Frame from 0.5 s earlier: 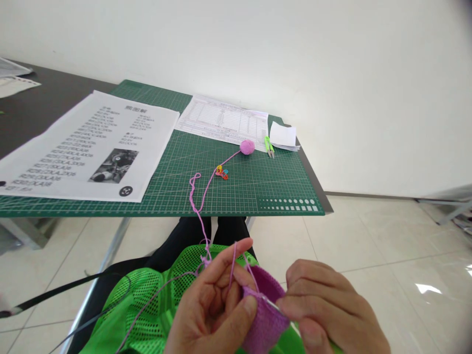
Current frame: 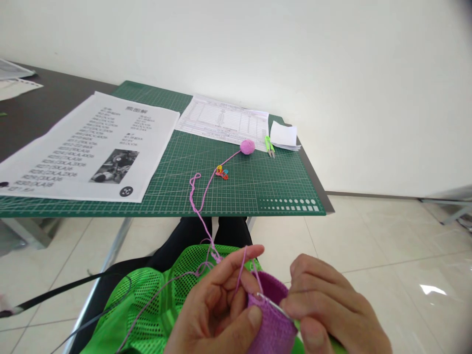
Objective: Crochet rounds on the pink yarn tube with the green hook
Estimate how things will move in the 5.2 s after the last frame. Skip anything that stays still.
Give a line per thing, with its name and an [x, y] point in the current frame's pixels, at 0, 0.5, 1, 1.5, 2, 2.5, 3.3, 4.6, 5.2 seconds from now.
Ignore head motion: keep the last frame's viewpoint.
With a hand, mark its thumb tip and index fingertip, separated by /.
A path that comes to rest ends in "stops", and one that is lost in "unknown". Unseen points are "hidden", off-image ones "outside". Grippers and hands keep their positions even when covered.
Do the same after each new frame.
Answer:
green-handled crochet hook: [313, 336] [302, 323] [277, 305] [312, 329] [352, 317] [357, 338] [364, 336] [368, 340] [364, 336]
pink crocheted yarn tube: hidden hidden [251, 272] [267, 308] [273, 314] [268, 307] [280, 313] [284, 315] [285, 315]
right hand: [302, 322]/[283, 329] [267, 313]/[269, 325] [276, 282]/[261, 295] [296, 292]/[288, 328] [318, 286]/[318, 333] [335, 298]/[329, 338] [329, 296]/[321, 338] [335, 302]/[327, 341] [329, 306]/[324, 346]

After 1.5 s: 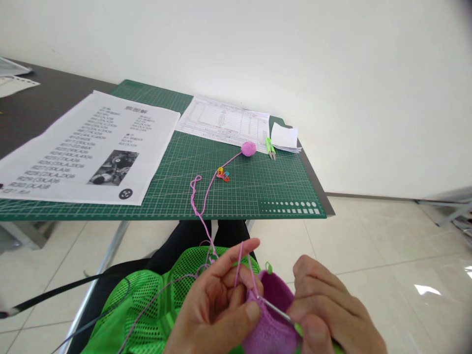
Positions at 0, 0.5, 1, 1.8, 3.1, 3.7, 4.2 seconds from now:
green-handled crochet hook: [317, 339] [358, 328] [364, 350] [371, 348] [375, 352] [371, 348] [313, 339]
pink crocheted yarn tube: [271, 317] [277, 324] [272, 316] [284, 323] [288, 324] [289, 324] [282, 314]
left hand: [268, 299]/[255, 242] [277, 313]/[268, 254] [272, 304]/[262, 245] [279, 314]/[252, 227] [277, 316]/[239, 221] [284, 318]/[242, 222] [283, 309]/[230, 217]
right hand: [300, 300]/[292, 338] [323, 296]/[323, 343] [341, 308]/[334, 349] [335, 307]/[326, 349] [341, 313]/[332, 352] [336, 317]/outside [333, 336]/[298, 338]

